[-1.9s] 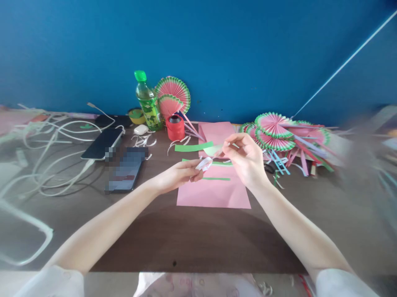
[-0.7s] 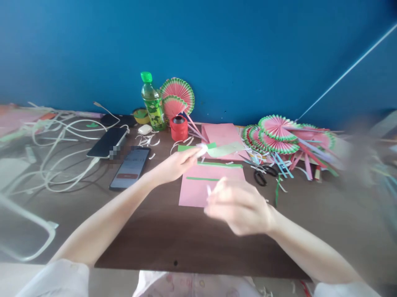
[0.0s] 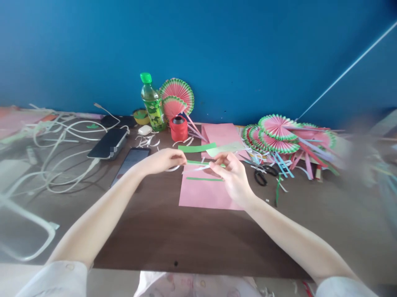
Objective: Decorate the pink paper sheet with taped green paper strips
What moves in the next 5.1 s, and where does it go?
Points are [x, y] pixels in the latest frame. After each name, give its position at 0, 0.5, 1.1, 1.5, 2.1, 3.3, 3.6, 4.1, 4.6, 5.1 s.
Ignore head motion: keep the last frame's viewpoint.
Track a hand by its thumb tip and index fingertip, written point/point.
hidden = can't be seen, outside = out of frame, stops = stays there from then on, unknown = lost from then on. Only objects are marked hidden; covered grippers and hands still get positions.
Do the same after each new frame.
piece of white tape: [202, 167] [199, 162] [202, 163] [212, 164] [206, 176] [201, 178] stops
left hand: [184, 161]/[183, 166] [191, 161]/[187, 170] [190, 164]/[187, 167] [199, 166]/[199, 166] [193, 176]/[192, 178] [191, 177]/[187, 180] stops
right hand: [212, 164]/[215, 161] [215, 161]/[219, 161] [213, 161]/[218, 159] [226, 164]/[227, 163] [219, 178]/[219, 179] [210, 180]/[219, 180] stops

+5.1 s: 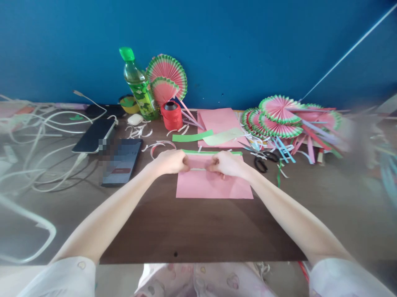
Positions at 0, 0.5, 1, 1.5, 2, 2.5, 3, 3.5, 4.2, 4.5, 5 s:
thin green paper strip: [279, 177] [279, 177] [279, 177] [279, 177] [279, 177] [279, 177] [279, 177] [284, 182] [207, 164] [208, 157] [221, 160]
left hand: [188, 170]/[183, 171] [184, 165]/[178, 168] [187, 167]/[179, 168] [187, 167]/[178, 168] [188, 166]/[178, 168] [181, 167]/[176, 168] [189, 166]/[192, 166] [187, 167]/[189, 167] [206, 165]/[207, 167] [198, 163]/[197, 167] [210, 162]/[211, 164]
right hand: [207, 171]/[217, 171] [206, 171]/[216, 171] [205, 170]/[218, 170] [214, 170]/[218, 171] [214, 169]/[227, 166] [234, 161]/[241, 161] [267, 166]/[277, 167] [270, 169]/[279, 174] [212, 154]/[216, 156] [223, 143]/[226, 139] [223, 163]/[220, 166]

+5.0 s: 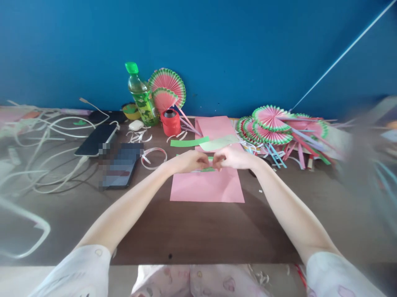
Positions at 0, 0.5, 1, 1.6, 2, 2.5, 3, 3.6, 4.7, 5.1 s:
thin green paper strip: [212, 163] [226, 168] [225, 169] [228, 170] [227, 170] [227, 170] [229, 170] [231, 171] [224, 166] [221, 159]
left hand: [205, 166]/[206, 169] [203, 168]/[207, 169] [199, 166]/[201, 166] [199, 167]/[200, 167] [201, 167]/[200, 166] [201, 161]/[201, 163] [210, 168]/[221, 169] [211, 171]/[221, 173] [221, 168]/[221, 171] [218, 166]/[218, 169]
right hand: [218, 167]/[215, 170] [234, 169]/[235, 173] [231, 170]/[234, 172] [233, 170]/[238, 172] [234, 171]/[238, 172] [234, 170]/[238, 172] [235, 170]/[235, 173] [240, 172]/[243, 175] [231, 171]/[227, 174] [229, 167]/[225, 171]

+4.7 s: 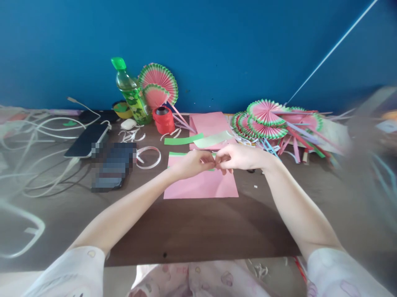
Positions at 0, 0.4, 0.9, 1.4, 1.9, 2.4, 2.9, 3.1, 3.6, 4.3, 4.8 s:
white tape roll: [148, 158] [148, 158] [148, 158] [148, 158] [148, 158] [148, 158] [148, 158] [148, 158] [148, 158] [148, 158] [153, 142]
thin green paper strip: [215, 163] [212, 156] [210, 155] [214, 155] [213, 166] [214, 166] [212, 166] stops
left hand: [214, 165]/[214, 168] [211, 164]/[211, 166] [208, 161]/[207, 164] [201, 161]/[206, 158] [193, 162]/[194, 163] [188, 169]/[188, 167] [189, 167]/[187, 166] [190, 167]/[188, 166] [188, 166]/[188, 166] [162, 151]/[156, 154] [159, 144]/[161, 146]
right hand: [224, 168]/[220, 171] [222, 164]/[218, 168] [220, 160]/[218, 164] [229, 145]/[225, 148] [222, 164]/[222, 168] [230, 166]/[234, 170] [220, 164]/[230, 163] [215, 167]/[226, 164] [215, 166]/[225, 164] [217, 157]/[225, 162] [214, 145]/[217, 151]

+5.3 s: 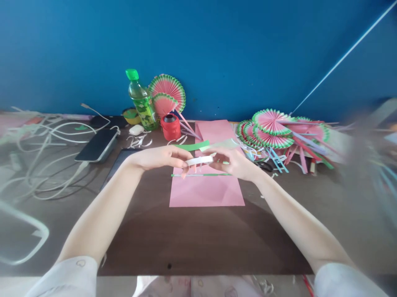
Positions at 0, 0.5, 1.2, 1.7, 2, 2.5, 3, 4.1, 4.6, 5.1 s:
white tape roll: [200, 161] [201, 157] [193, 149] [194, 148] [193, 147] [191, 148] [187, 145] [169, 143] [163, 152] [163, 152]
left hand: [188, 167]/[193, 173] [194, 167]/[198, 171] [185, 160]/[188, 165] [189, 152]/[188, 160] [187, 149]/[190, 155] [183, 147]/[184, 152] [183, 142]/[181, 148] [171, 139]/[171, 149] [179, 134]/[184, 141] [192, 147]/[189, 150]
right hand: [211, 166]/[202, 156] [213, 156]/[204, 147] [208, 143]/[200, 139] [205, 141]/[211, 141] [207, 139]/[213, 142] [208, 139]/[214, 143] [208, 140]/[212, 143] [203, 145]/[206, 147] [205, 141]/[211, 145] [211, 141]/[217, 147]

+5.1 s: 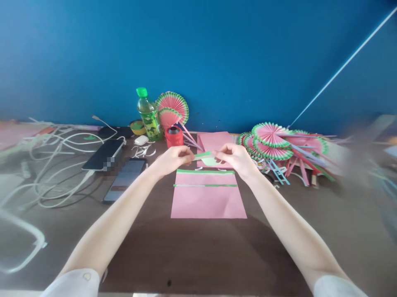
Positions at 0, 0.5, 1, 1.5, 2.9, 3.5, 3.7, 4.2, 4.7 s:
thin green paper strip: [194, 186] [194, 186] [194, 186] [194, 186] [194, 186] [194, 186] [194, 186] [205, 184] [216, 183]
piece of white tape: [204, 157] [220, 172] [223, 177] [223, 177] [224, 182] stops
left hand: [196, 158]/[192, 160] [210, 175]/[208, 179] [213, 180]/[212, 182] [213, 182]/[213, 183] [214, 182]/[213, 184] [213, 182]/[212, 183] [214, 182]/[212, 183] [214, 183]/[208, 181] [216, 184]/[217, 182]
right hand: [213, 153]/[220, 158] [227, 176]/[235, 178] [234, 181]/[237, 183] [234, 183]/[236, 184] [237, 184]/[237, 186] [236, 185]/[239, 186] [235, 185]/[239, 186] [235, 185]/[238, 186] [234, 179]/[235, 180]

